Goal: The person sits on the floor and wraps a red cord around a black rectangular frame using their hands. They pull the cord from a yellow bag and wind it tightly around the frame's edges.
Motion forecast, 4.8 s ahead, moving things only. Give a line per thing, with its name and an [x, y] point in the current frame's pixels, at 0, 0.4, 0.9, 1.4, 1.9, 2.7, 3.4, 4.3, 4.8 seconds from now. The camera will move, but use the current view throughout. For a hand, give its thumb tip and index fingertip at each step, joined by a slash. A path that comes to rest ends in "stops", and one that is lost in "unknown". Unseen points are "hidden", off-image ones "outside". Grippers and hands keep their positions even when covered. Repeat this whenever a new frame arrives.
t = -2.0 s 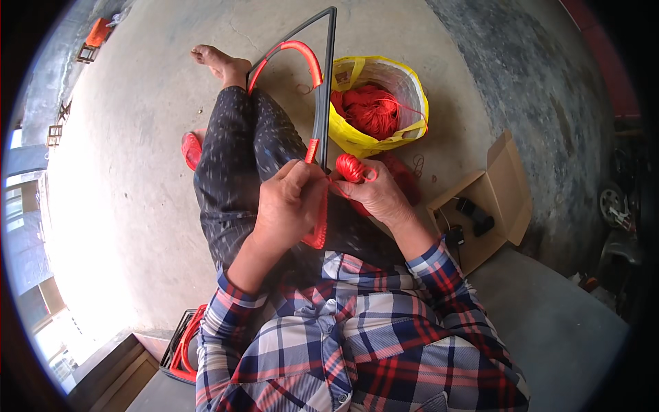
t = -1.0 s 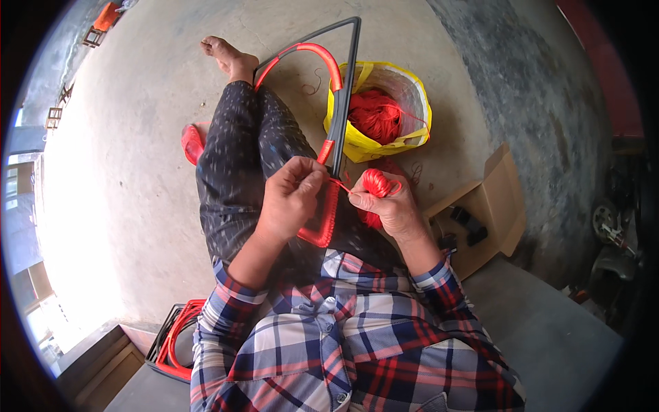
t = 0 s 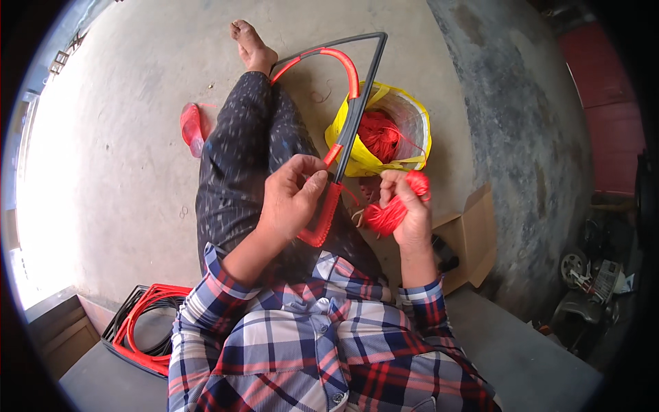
bundle of red cord: [397, 205] [402, 210] [328, 123] [283, 170] [310, 187] [336, 187] [478, 245] [381, 221] [377, 249]
left hand: [324, 174]/[324, 170] [392, 219]/[397, 194] [318, 116]/[334, 88] [301, 182]/[314, 173] [315, 190]/[324, 180] [338, 179]/[324, 145] [343, 185]/[333, 169] [344, 187]/[341, 172] [341, 176]/[343, 170]
right hand: [400, 183]/[385, 178] [414, 208]/[387, 153] [406, 185]/[384, 162] [345, 192]/[346, 175] [339, 195]/[342, 173] [340, 189]/[350, 174] [507, 229]/[490, 208] [369, 212]/[370, 200] [367, 246]/[367, 232]

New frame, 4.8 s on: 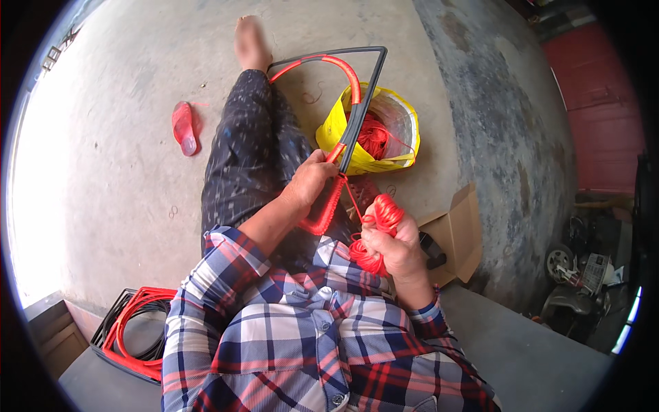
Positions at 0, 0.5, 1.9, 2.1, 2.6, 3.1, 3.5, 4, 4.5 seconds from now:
bundle of red cord: [378, 233] [367, 200] [364, 197] [367, 199] [371, 227] [366, 239] [395, 270] [491, 245] [343, 179]
left hand: [338, 169]/[339, 164] [333, 172]/[335, 164] [339, 179]/[338, 164] [339, 178]/[339, 164] [335, 173]/[338, 164] [330, 175]/[335, 165] [358, 200]/[358, 175] [331, 156]/[329, 158] [320, 166]/[310, 166]
right hand: [368, 231]/[368, 217] [357, 183]/[357, 180] [351, 184]/[352, 180] [358, 191]/[358, 186] [351, 234]/[361, 230] [356, 239]/[362, 240] [395, 288]/[382, 266] [478, 237]/[495, 230] [333, 179]/[336, 164]

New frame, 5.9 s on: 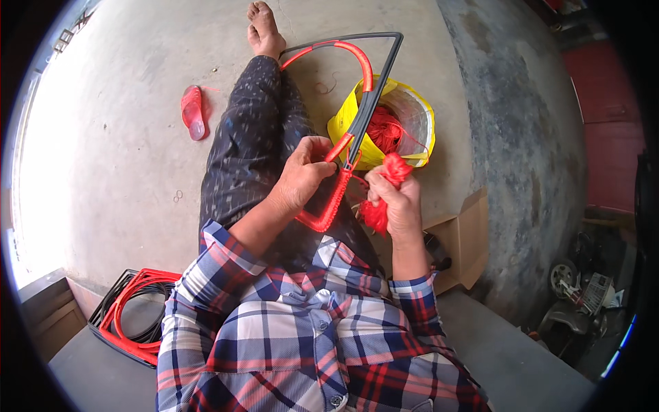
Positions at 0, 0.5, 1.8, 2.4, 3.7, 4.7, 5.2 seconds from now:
bundle of red cord: [384, 193] [373, 193] [377, 203] [407, 249] [387, 227] [324, 168] [428, 190]
left hand: [330, 165]/[329, 146] [340, 174]/[334, 170] [338, 165]/[337, 157] [342, 163]/[339, 159] [378, 248]/[385, 221] [317, 172]/[316, 163] [333, 161]/[337, 149]
right hand: [377, 174]/[375, 175] [359, 179]/[357, 174] [364, 191]/[360, 188] [390, 246]/[403, 250] [404, 233]/[359, 188] [347, 183]/[350, 166] [455, 206]/[454, 193]

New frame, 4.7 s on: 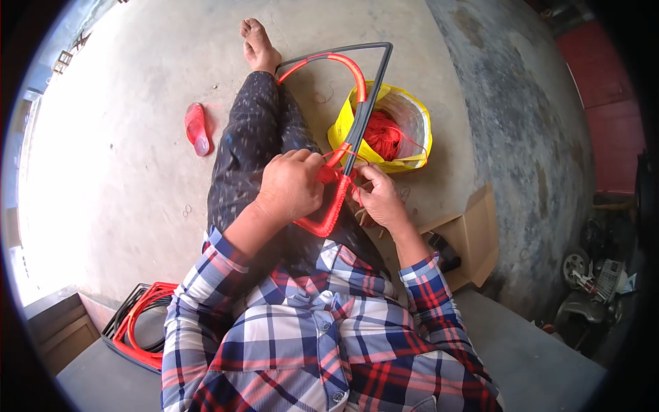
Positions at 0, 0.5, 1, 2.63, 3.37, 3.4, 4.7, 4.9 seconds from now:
bundle of red cord: [321, 175] [425, 190] [456, 211] [367, 203] [382, 203] [382, 203] [416, 200] [377, 206]
left hand: [316, 179]/[314, 171] [330, 168]/[334, 156] [338, 179]/[342, 166] [342, 182]/[345, 167] [342, 179]/[345, 166] [342, 179]/[345, 166] [333, 188]/[328, 168] [340, 192]/[333, 178]
right hand: [346, 189]/[348, 171] [452, 202]/[451, 190] [480, 190]/[479, 194] [355, 190]/[355, 187] [380, 189]/[380, 185] [380, 189]/[381, 184] [405, 183]/[400, 175] [363, 191]/[363, 189]

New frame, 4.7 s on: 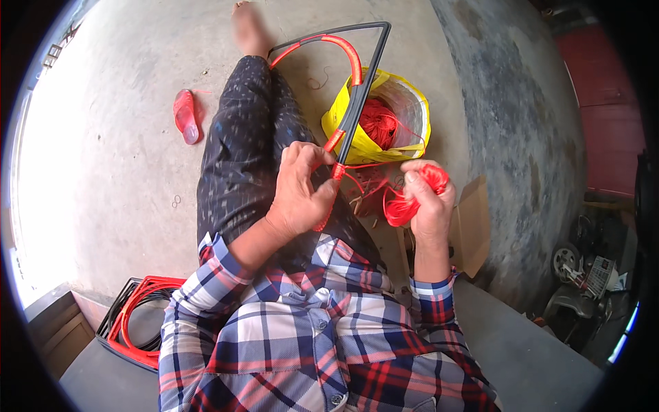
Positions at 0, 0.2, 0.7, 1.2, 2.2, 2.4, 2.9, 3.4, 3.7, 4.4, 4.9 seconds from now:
black rectangular frame with red ring: [351, 110] [352, 111] [352, 113] [352, 111] [354, 111] [352, 110] [352, 110] [335, 98] [360, 111] [352, 109] [352, 107]
bundle of red cord: [415, 194] [375, 198] [361, 186] [367, 190] [408, 217] [402, 210] [347, 172] [328, 170] [308, 160] [511, 195] [370, 185]
left hand: [328, 179]/[324, 158] [336, 183]/[329, 168] [333, 178]/[328, 178] [329, 156]/[333, 151] [352, 189]/[363, 171] [339, 142]/[337, 140] [328, 151]/[312, 158] [311, 157]/[304, 157] [291, 148]/[285, 151] [336, 148]/[331, 143] [328, 149]/[330, 138]
right hand: [404, 176]/[400, 167] [360, 182]/[360, 180] [347, 175]/[350, 181] [356, 166]/[355, 173] [405, 202]/[407, 195] [399, 224]/[394, 193] [330, 174]/[337, 152] [343, 172]/[344, 154] [339, 180]/[348, 161] [539, 186]/[529, 179] [366, 168]/[365, 169]

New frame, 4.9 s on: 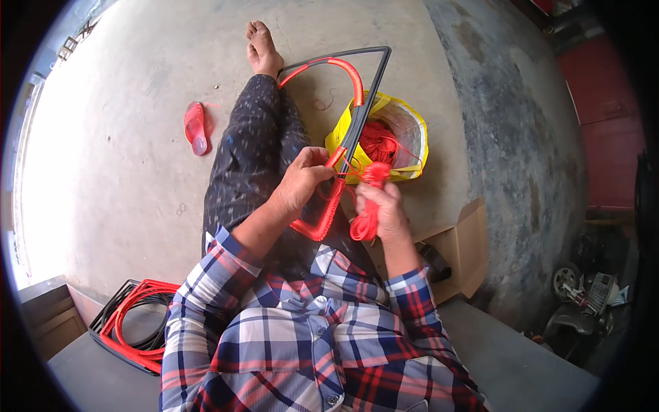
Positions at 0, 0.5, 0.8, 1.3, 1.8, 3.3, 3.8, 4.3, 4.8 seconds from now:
bundle of red cord: [370, 202] [448, 264] [455, 255] [368, 244] [315, 188] [409, 233] [448, 266] [343, 194] [447, 204]
left hand: [331, 167]/[333, 157] [337, 160]/[339, 165] [342, 169]/[338, 166] [375, 237]/[385, 205] [308, 183]/[324, 168] [342, 177]/[345, 172] [344, 181]/[339, 153] [323, 176]/[312, 177] [343, 149]/[345, 162]
right hand: [366, 186]/[365, 187] [454, 260]/[459, 262] [463, 237]/[461, 240] [385, 240]/[348, 212] [343, 187]/[339, 167] [408, 229]/[406, 227] [469, 278]/[456, 278] [337, 199]/[339, 183] [470, 205]/[459, 175]

